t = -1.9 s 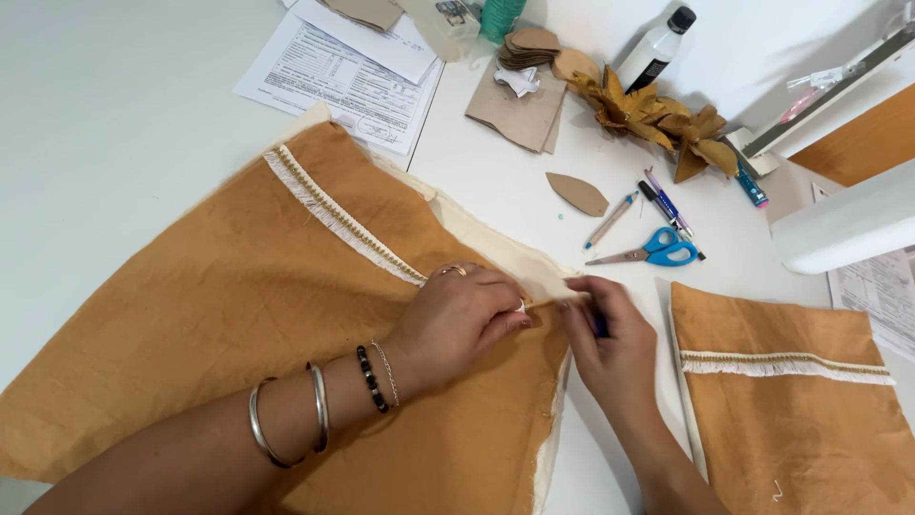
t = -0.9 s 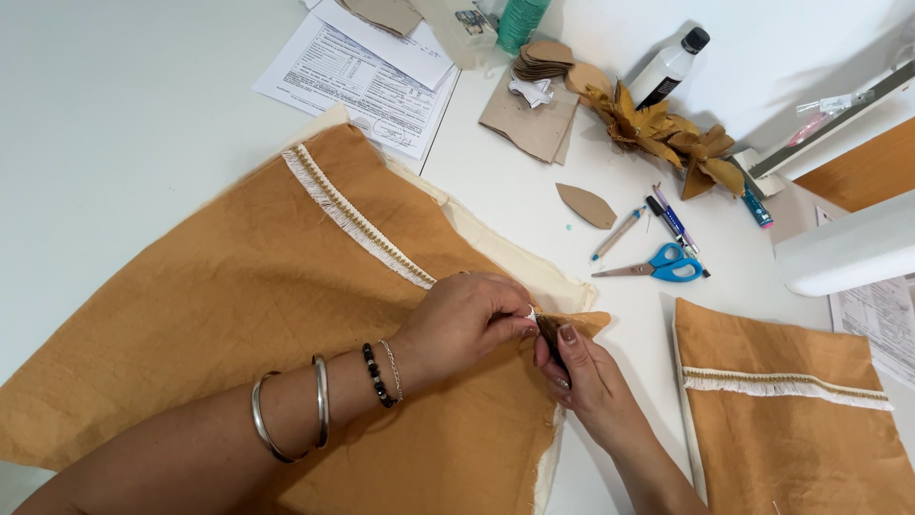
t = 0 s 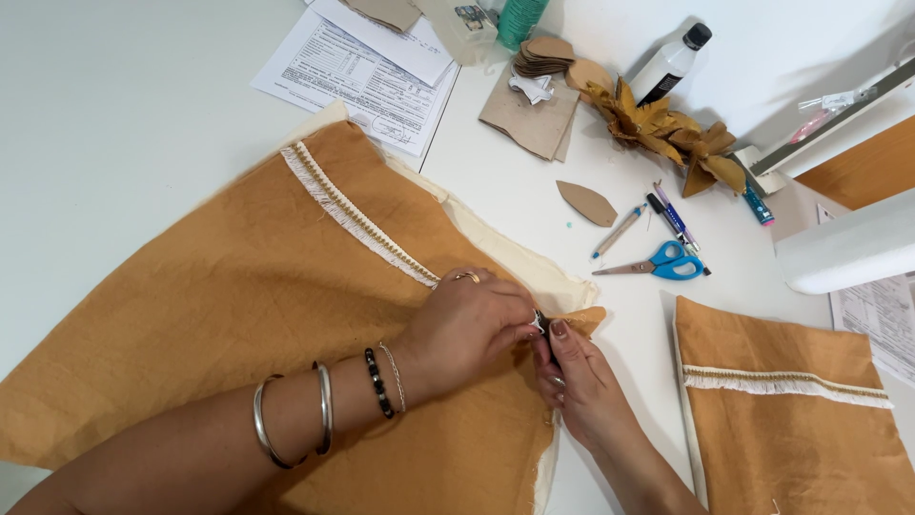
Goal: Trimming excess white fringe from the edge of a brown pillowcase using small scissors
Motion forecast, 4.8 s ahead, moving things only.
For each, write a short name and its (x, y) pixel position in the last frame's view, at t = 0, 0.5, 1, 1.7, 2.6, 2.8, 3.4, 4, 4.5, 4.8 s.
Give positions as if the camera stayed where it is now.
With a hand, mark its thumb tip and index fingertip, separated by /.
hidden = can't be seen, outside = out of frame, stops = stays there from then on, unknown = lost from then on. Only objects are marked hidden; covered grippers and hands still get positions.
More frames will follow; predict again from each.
brown pillowcase with white fringe: (315, 336) (319, 330) (332, 325) (355, 378) (398, 405) (421, 413) (436, 401) (450, 392) (445, 392) (442, 390)
small dark blue thread snips: (548, 338) (552, 339) (602, 317) (625, 332) hidden hidden (595, 354) (613, 325) (609, 322) (646, 356)
left hand: (536, 326)/(517, 336) (517, 335)/(528, 341) (537, 337)/(519, 336) (401, 300)/(402, 278) (205, 296)/(168, 304) (166, 293)/(129, 304) (522, 337)/(510, 295) (592, 347)/(542, 347) (559, 367)/(546, 361) (553, 367)/(550, 365)
right hand: (558, 322)/(544, 361) (561, 317)/(558, 364) (573, 311)/(574, 300) (584, 326)/(604, 311) outside outside (563, 394)/(561, 351) (594, 344)/(591, 316) (585, 337)/(593, 314) (666, 336)/(622, 351)

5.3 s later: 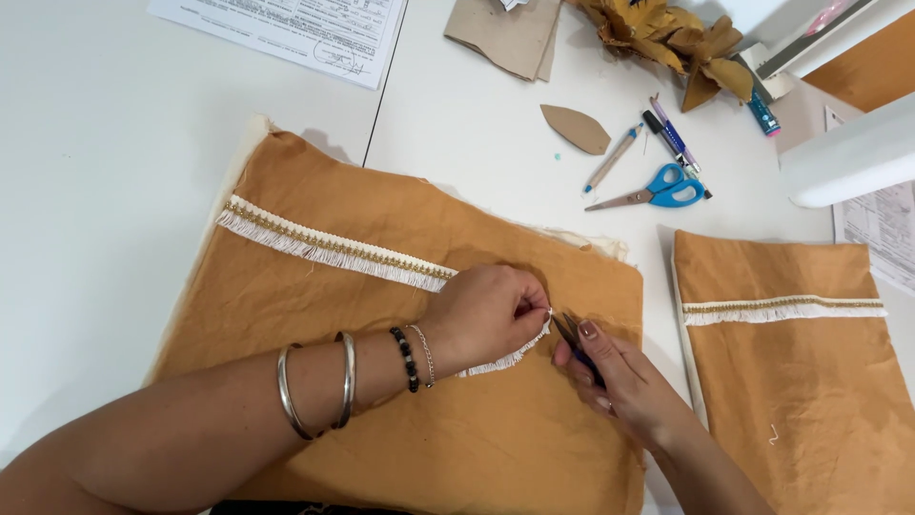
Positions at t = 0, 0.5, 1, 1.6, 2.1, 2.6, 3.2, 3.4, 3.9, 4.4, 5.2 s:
brown pillowcase with white fringe: (407, 336) (407, 340) (407, 339) (406, 342) (415, 346) (417, 350) stops
small dark blue thread snips: (575, 345) (574, 342) (576, 341) (573, 335) (589, 314) (591, 314) (570, 351) (568, 348) (569, 345) (562, 335) (583, 328)
left hand: (539, 312)/(536, 320) (541, 313)/(538, 322) (540, 314)/(537, 323) (548, 328)/(546, 339) (538, 313)/(532, 314) (544, 318)/(529, 315) (535, 309)/(533, 320) (537, 307)/(534, 318) (535, 307)/(532, 320) (536, 312)/(535, 327) (500, 304)/(497, 311)
right hand: (588, 323)/(556, 363) (586, 320)/(557, 362) (589, 319)/(558, 358) (572, 312)/(581, 357) (557, 324)/(569, 301) (565, 316)/(574, 301) (586, 325)/(539, 359) (583, 326)/(542, 361) (582, 320)/(545, 356) (565, 306)/(554, 353) (569, 336)/(571, 316)

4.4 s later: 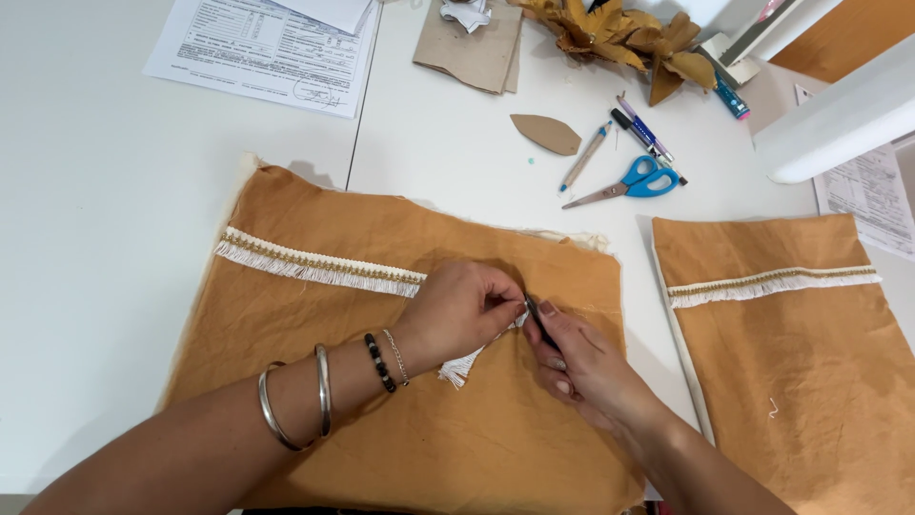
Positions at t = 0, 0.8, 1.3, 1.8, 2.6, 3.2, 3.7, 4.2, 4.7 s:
small dark blue thread snips: (542, 326) (564, 318) (570, 326) (534, 343) (529, 339) (530, 332) (531, 331) (546, 326) (570, 319)
left hand: (515, 307)/(516, 322) (482, 303)/(481, 310) (498, 303)/(485, 318) (495, 308)/(499, 316) (494, 305)/(496, 318) (501, 306)/(506, 313) (506, 312)/(501, 323) (501, 306)/(495, 309) (494, 311)/(486, 306)
right hand: (541, 298)/(536, 344) (550, 327)/(554, 309) (551, 330)/(565, 286) (545, 321)/(519, 362) (534, 318)/(517, 357) (531, 309)/(524, 350) (526, 301)/(530, 345) (521, 325)/(525, 293) (537, 327)/(555, 299)

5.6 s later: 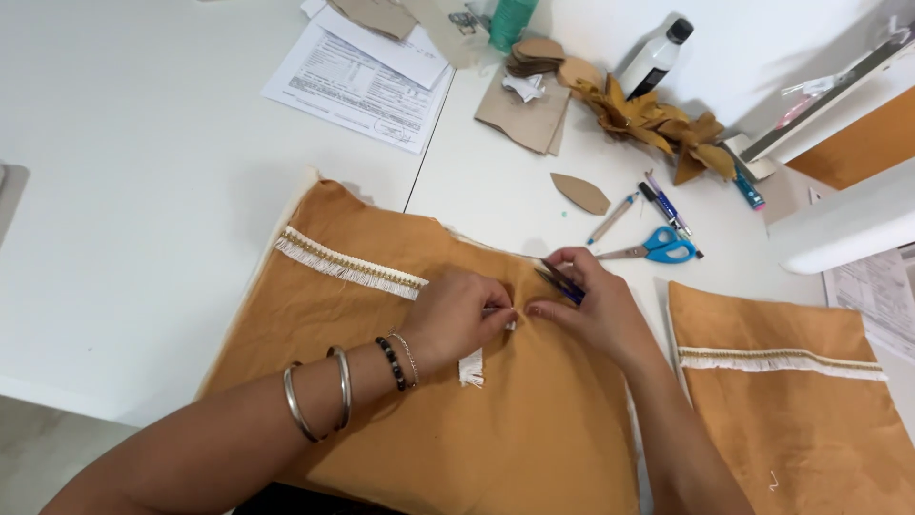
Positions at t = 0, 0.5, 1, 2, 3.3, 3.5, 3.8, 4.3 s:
brown pillowcase with white fringe: (422, 365) (413, 349) (411, 343) (410, 343) (405, 347) stops
small dark blue thread snips: (562, 282) (600, 278) (534, 345) (531, 338) stops
left hand: (511, 317)/(509, 314) (510, 318)/(508, 320) (503, 313)/(498, 327) (507, 314)/(505, 338) (511, 320)/(498, 335) stops
right hand: (529, 311)/(550, 262) (583, 283)/(591, 278) (542, 324)/(518, 359) (540, 322)/(519, 357) (534, 315)/(533, 358) (535, 314)/(536, 357) (535, 322)/(545, 365) (533, 319)/(546, 362)

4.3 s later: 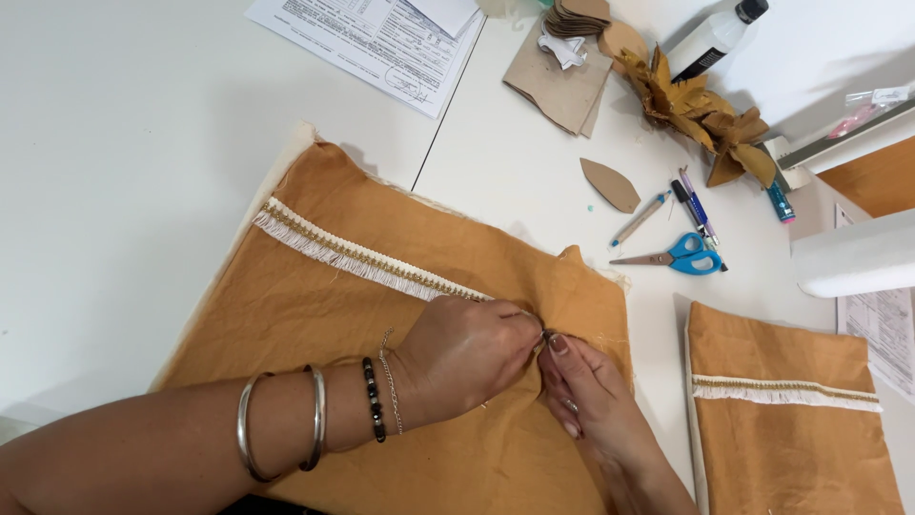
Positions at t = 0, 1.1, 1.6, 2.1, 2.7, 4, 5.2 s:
small dark blue thread snips: (550, 351) (596, 336) (600, 337) (550, 361) (547, 358) (551, 359) (573, 357)
left hand: (528, 344)/(510, 352) (525, 327)/(519, 333) (539, 332)/(525, 335) (519, 337)/(519, 343) (519, 333)/(516, 342) (522, 335)/(514, 347) (523, 333)/(507, 347)
right hand: (555, 336)/(563, 386) (569, 332)/(576, 319) (577, 333)/(583, 320) (565, 362)/(536, 385) (558, 348)/(541, 387) (557, 348)/(552, 391) (591, 349)/(560, 343)

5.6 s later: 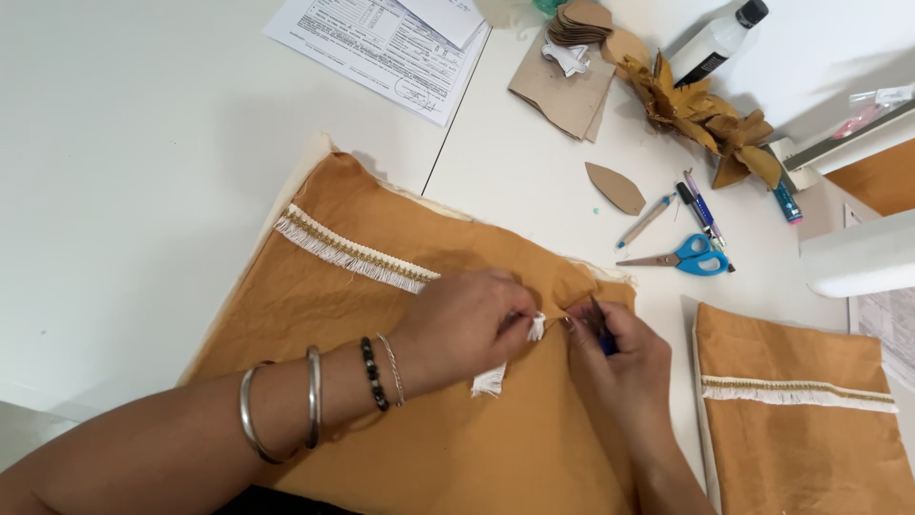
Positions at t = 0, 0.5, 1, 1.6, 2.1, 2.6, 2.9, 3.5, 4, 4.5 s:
small dark blue thread snips: (600, 326) (597, 332) (563, 362) (549, 357) (547, 355) (549, 354) (606, 343) (603, 338) (591, 362) (542, 354)
left hand: (524, 321)/(518, 332) (537, 330)/(511, 339) (517, 327)/(518, 332) (519, 326)/(519, 335) (522, 331)/(514, 347) (527, 342)/(512, 355) (525, 331)/(515, 343) (552, 332)/(509, 329) (514, 318)/(506, 325) (507, 320)/(508, 330)
right hand: (571, 322)/(575, 316) (573, 328)/(578, 316) (572, 337)/(538, 379) (561, 338)/(537, 380) (553, 336)/(553, 384) (552, 333)/(555, 381) (564, 341)/(574, 309) (573, 332)/(576, 317) (605, 332)/(566, 338) (550, 339)/(523, 371)

